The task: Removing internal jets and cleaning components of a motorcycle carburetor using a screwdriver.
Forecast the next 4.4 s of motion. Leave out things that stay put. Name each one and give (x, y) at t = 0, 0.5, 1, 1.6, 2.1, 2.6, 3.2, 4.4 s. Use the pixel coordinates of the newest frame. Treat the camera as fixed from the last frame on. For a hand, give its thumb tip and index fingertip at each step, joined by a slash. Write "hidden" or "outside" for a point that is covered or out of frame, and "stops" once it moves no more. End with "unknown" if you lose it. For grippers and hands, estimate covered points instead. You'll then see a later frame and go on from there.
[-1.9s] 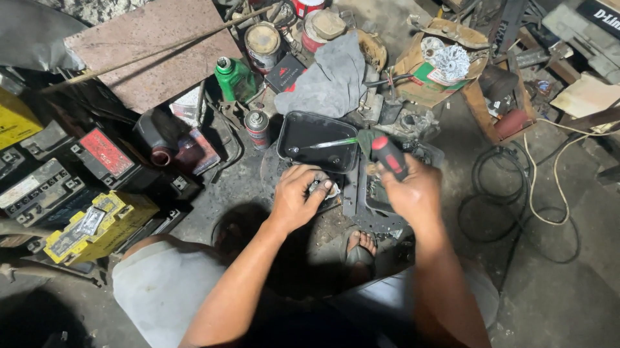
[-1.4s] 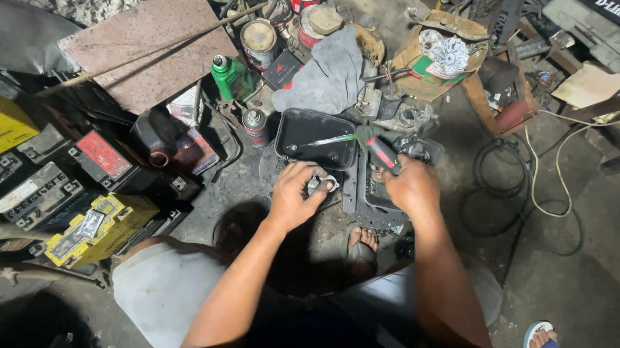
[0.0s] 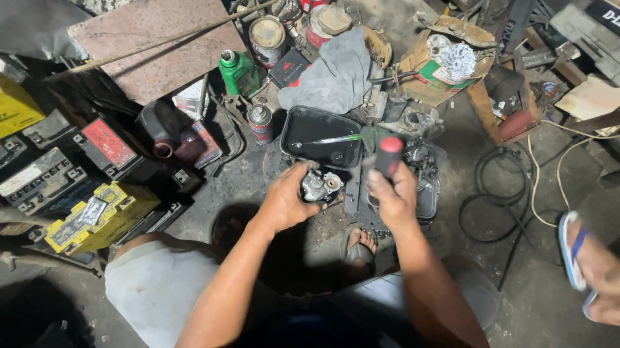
red and black screwdriver: (387, 169) (378, 171) (375, 166) (359, 162) (361, 155) (358, 161) (334, 168) (341, 168)
metal carburetor body: (319, 189) (317, 191) (313, 192) (318, 201) (312, 196) (313, 193) (311, 189) (312, 187)
silver carburetor float bowl: (320, 185) (319, 187) (314, 188) (318, 198) (311, 193) (313, 190) (309, 185) (310, 182)
left hand: (318, 210)/(315, 167) (318, 216)/(312, 167) (315, 217)/(309, 168) (313, 224)/(310, 174) (312, 220)/(310, 171) (311, 219)/(311, 169) (312, 213)/(309, 163) (321, 209)/(306, 161)
right hand: (370, 172)/(367, 166) (399, 176)/(370, 172) (400, 172)/(369, 169) (376, 168)/(350, 168) (374, 164)/(351, 164) (348, 165)/(345, 164) (323, 177)/(331, 175) (324, 177)/(336, 177)

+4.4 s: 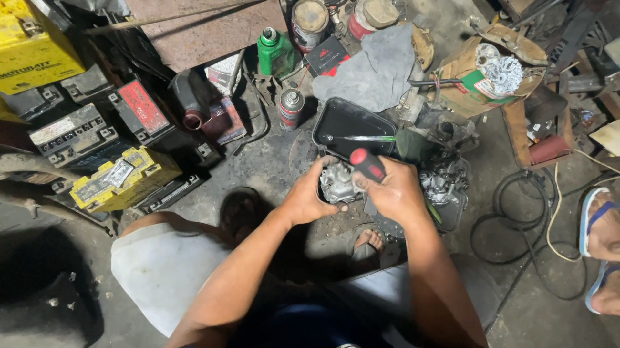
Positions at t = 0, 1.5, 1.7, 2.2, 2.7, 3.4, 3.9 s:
red and black screwdriver: (372, 172) (413, 146) (417, 141) (383, 127) (384, 136) (387, 151) (361, 173)
metal carburetor body: (338, 186) (338, 182) (337, 181) (338, 182) (338, 182) (336, 182) (316, 175)
silver carburetor float bowl: (339, 182) (384, 130) (381, 123) (349, 127) stops
brown carburetor float: hidden (338, 179) (337, 178) (338, 179) (338, 179) (336, 179) (308, 169)
left hand: (344, 210)/(335, 158) (344, 208)/(334, 158) (344, 208)/(333, 157) (345, 210)/(334, 158) (344, 208)/(333, 157) (343, 206)/(339, 166) (316, 183)/(311, 156)
right hand: (354, 179)/(365, 180) (401, 156)/(404, 161) (401, 133)/(401, 137) (367, 130)/(368, 130) (369, 139)/(368, 137) (372, 156)/(373, 152) (359, 184)/(360, 167)

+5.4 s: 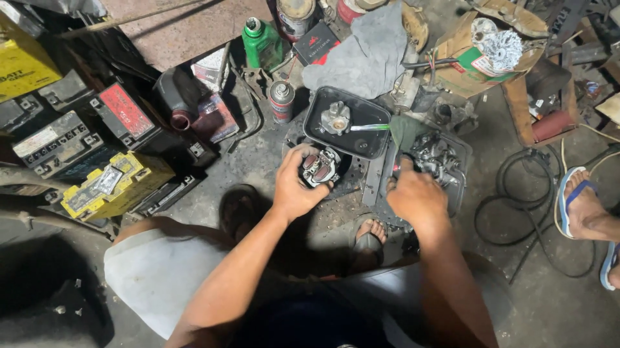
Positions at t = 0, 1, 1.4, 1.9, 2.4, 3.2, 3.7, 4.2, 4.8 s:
thin metal pick tool: hidden (461, 150) (447, 206) (445, 209) (462, 214) (454, 189) (429, 187) (418, 185) (428, 173)
right hand: (393, 181)/(407, 166) (467, 173)/(471, 157) (459, 213)/(458, 220) (440, 214)/(458, 223) (453, 221)/(472, 228) (449, 187)/(455, 176) (414, 186)/(416, 183) (408, 184)/(411, 179) (432, 169)/(431, 163)

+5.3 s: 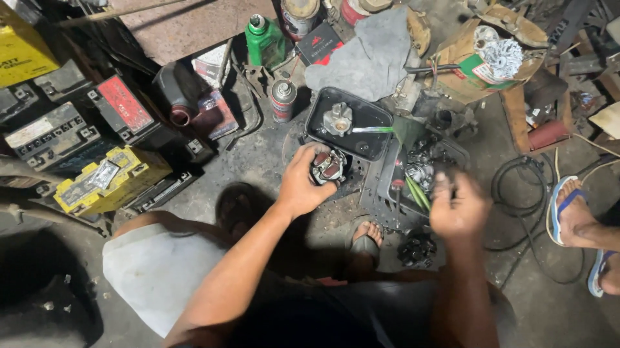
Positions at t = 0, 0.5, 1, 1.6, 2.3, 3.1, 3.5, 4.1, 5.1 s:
metal carburetor body: (327, 167) (325, 169) (313, 166) (313, 167) (318, 176) (325, 184) stops
brown carburetor float: (326, 165) (324, 168) (310, 166) (310, 167) (317, 175) (324, 183) stops
thin metal pick tool: (448, 182) (368, 179) (341, 180) (340, 181) (342, 185) (344, 181) (345, 184) (350, 183) (354, 183)
left hand: (335, 185)/(326, 152) (338, 187)/(323, 151) (323, 182)/(311, 150) (324, 183)/(312, 152) (331, 194)/(321, 159) (334, 204)/(325, 164) stops
right hand: (442, 175)/(440, 181) (377, 190)/(377, 180) (344, 190)/(343, 179) (340, 188)/(337, 177) (339, 184)/(338, 173) (345, 185)/(345, 178) stops

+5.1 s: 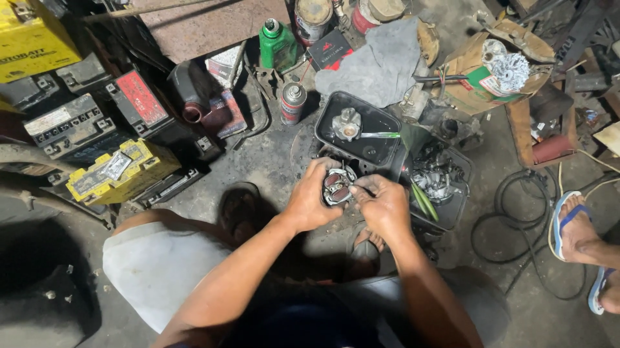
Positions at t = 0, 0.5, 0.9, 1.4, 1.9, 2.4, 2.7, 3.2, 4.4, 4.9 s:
brown carburetor float: (336, 187) (335, 186) (335, 186) (336, 185) (337, 185) (338, 184) (338, 184) (337, 184) (343, 180) (352, 178)
thin metal pick tool: (362, 189) (365, 195) (373, 183) (371, 186) hidden hidden hidden hidden (365, 172) (381, 170)
left hand: (342, 211)/(338, 165) (343, 211)/(336, 164) (345, 211)/(329, 160) (345, 210)/(330, 159) (343, 211)/(334, 161) (342, 212)/(336, 163) (343, 212)/(337, 164) (342, 205)/(335, 169) (348, 199)/(338, 162) (347, 202)/(338, 162)
right hand: (352, 193)/(353, 187) (366, 202)/(365, 197) (375, 190)/(376, 186) (358, 197)/(362, 178) (352, 203)/(343, 170) (349, 199)/(342, 166) (348, 200)/(345, 168) (347, 200)/(348, 170) (355, 180)/(355, 174) (365, 178)/(366, 172)

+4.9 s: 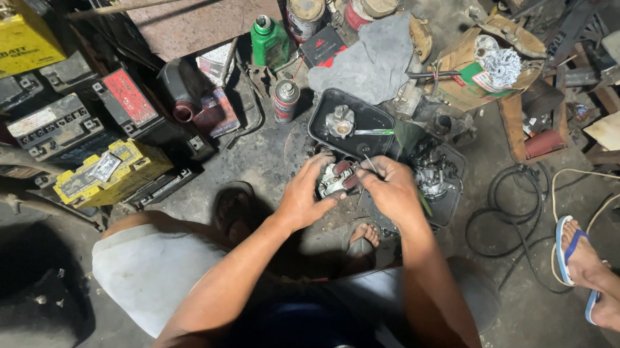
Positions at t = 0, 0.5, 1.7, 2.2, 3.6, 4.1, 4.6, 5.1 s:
brown carburetor float: (346, 175) (379, 167) (419, 176) (416, 177) (381, 165) (418, 177) (412, 180) (411, 172)
thin metal pick tool: (374, 167) (408, 162) (449, 174) (443, 173) (408, 164) (442, 172) (436, 174) (434, 171)
right hand: (359, 175)/(359, 169) (391, 168)/(389, 166) (434, 179)/(438, 177) (428, 180)/(432, 179) (395, 162)/(394, 159) (436, 179)/(440, 178) (428, 181)/(435, 182) (427, 175)/(433, 175)

